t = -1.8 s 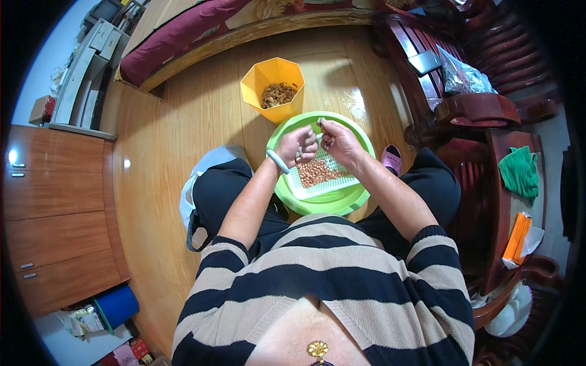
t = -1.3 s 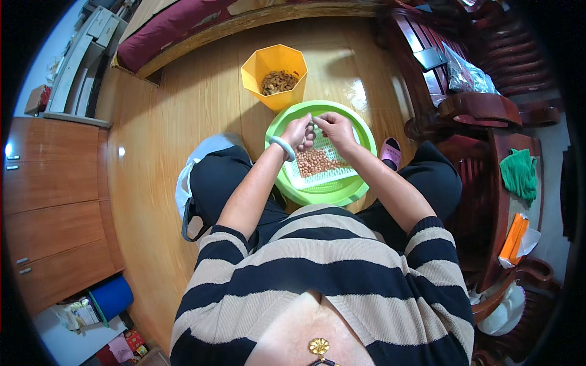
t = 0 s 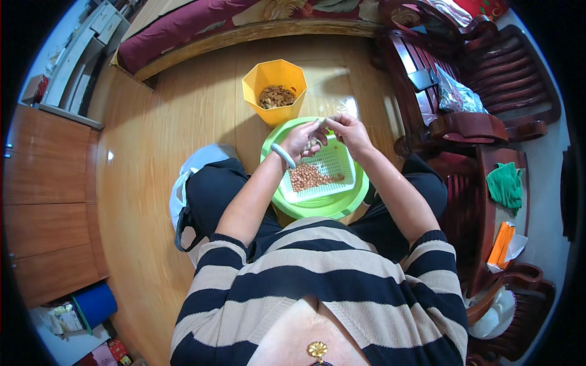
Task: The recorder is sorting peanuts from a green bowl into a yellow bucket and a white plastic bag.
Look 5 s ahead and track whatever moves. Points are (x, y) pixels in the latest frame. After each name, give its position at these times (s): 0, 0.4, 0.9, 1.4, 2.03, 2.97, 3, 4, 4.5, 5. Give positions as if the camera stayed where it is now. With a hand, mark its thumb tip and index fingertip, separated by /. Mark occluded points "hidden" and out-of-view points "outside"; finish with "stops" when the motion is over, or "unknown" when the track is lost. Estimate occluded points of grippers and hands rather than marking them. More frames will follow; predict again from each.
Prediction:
peanut pod: (324, 121) (323, 121) (322, 130) (325, 134) (326, 144) (295, 106) (291, 102) hidden hidden hidden
left hand: (318, 122)/(326, 131) (322, 126)/(324, 133) (321, 126)/(323, 145) (321, 129)/(318, 144) (322, 149)/(306, 151) (290, 105)/(297, 124) (284, 104)/(295, 122) (314, 122)/(318, 130) (319, 124)/(322, 141) (319, 128)/(321, 147)
right hand: (327, 122)/(326, 122) (326, 121)/(324, 119) (322, 132)/(325, 134) (331, 128)/(324, 131) (325, 143)/(329, 146) (294, 108)/(297, 109) (290, 103)/(296, 104) (322, 126)/(320, 124) (320, 134)/(322, 132) (320, 133)/(322, 137)

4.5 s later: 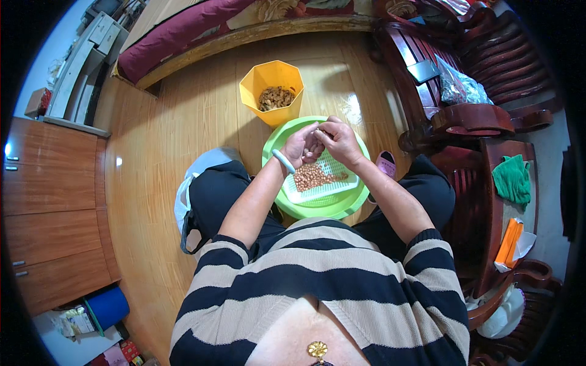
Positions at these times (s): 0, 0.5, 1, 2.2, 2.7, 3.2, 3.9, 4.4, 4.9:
peanut pod: (316, 130) (317, 131) (325, 134) (291, 83) hidden hidden hidden hidden hidden
peanut pod: hidden hidden hidden hidden hidden (319, 124) (318, 130) (321, 139) (327, 144)
left hand: (315, 123)/(319, 141) (316, 127)/(318, 147) (318, 130)/(319, 145) (281, 111)/(311, 118) (272, 110)/(304, 112) (311, 122)/(321, 131) (316, 126)/(321, 144) (318, 131)/(321, 147) (315, 145)/(302, 155)
right hand: (317, 134)/(319, 132) (318, 132)/(321, 136) (329, 130)/(324, 136) (288, 85)/(293, 83) (287, 100)/(287, 95) (322, 124)/(320, 122) (318, 133)/(324, 137) (325, 134)/(321, 139) (326, 143)/(331, 142)

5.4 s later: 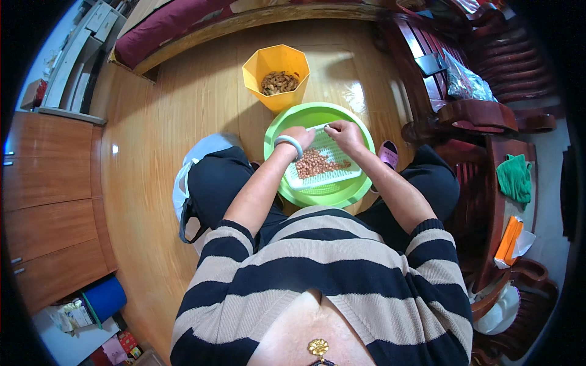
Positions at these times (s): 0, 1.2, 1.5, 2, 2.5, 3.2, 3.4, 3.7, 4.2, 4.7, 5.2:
peanut pod: hidden (304, 107) (323, 113) (324, 107) (321, 115) (328, 123) (329, 122) (327, 118) (328, 121) (330, 118) (322, 119)
left hand: (311, 131)/(302, 138) (286, 92)/(312, 101) (315, 103)/(325, 115) (318, 105)/(326, 108) (320, 106)/(328, 127) (325, 117)/(329, 130) (326, 121)/(331, 129) (321, 113)/(324, 120) (328, 124)/(330, 124) (314, 128)/(320, 127) (314, 114)/(323, 125)
right hand: (325, 129)/(329, 128) (309, 116)/(312, 108) (324, 121)/(327, 114) (325, 111)/(324, 106) (322, 118)/(326, 122) (328, 116)/(325, 125) (331, 114)/(326, 122) (332, 112)/(324, 116) (336, 111)/(326, 115) (339, 110)/(329, 117) (330, 111)/(322, 119)

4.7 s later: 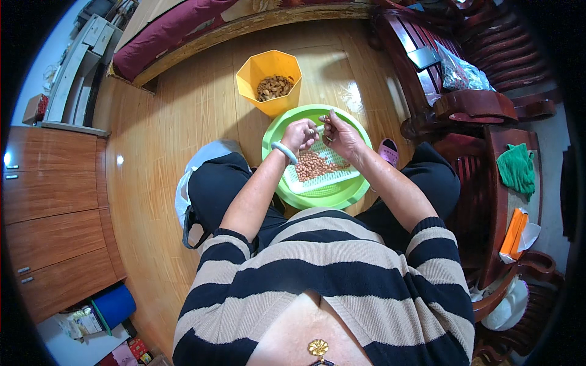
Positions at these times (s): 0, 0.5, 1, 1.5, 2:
left hand: (310, 131)/(316, 129) (308, 117)/(318, 128) (283, 111)/(303, 114) (219, 64)/(233, 68) (191, 200)/(201, 200)
right hand: (333, 111)/(323, 119) (324, 114)/(316, 121) (338, 113)/(331, 115) (324, 117)/(319, 122) (332, 135)/(333, 134)

